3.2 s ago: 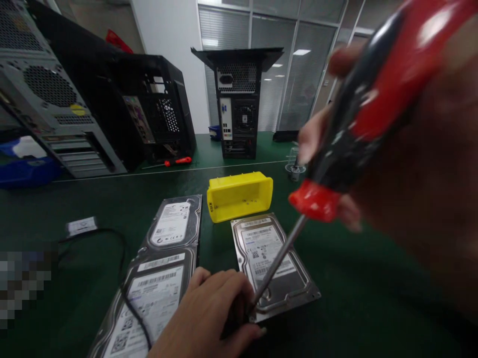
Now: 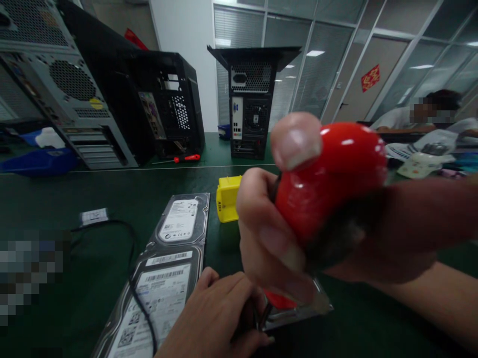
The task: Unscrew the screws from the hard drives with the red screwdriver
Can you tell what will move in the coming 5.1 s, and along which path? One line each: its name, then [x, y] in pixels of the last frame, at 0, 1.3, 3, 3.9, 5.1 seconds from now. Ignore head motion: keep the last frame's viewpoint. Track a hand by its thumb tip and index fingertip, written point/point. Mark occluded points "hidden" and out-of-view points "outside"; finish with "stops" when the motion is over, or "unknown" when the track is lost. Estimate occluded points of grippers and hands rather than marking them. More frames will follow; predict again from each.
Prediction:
left hand: [247, 332]/[260, 313] [247, 340]/[253, 322] [241, 332]/[257, 309] [240, 336]/[258, 312] [242, 333]/[259, 314]

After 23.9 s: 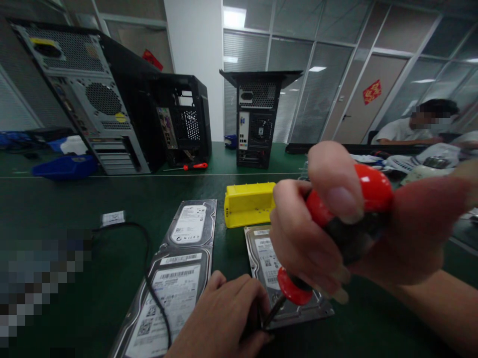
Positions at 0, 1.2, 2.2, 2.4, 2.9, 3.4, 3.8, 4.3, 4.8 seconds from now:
red and black screwdriver: hidden hidden hidden [316, 248] hidden [325, 253] [330, 253] hidden hidden

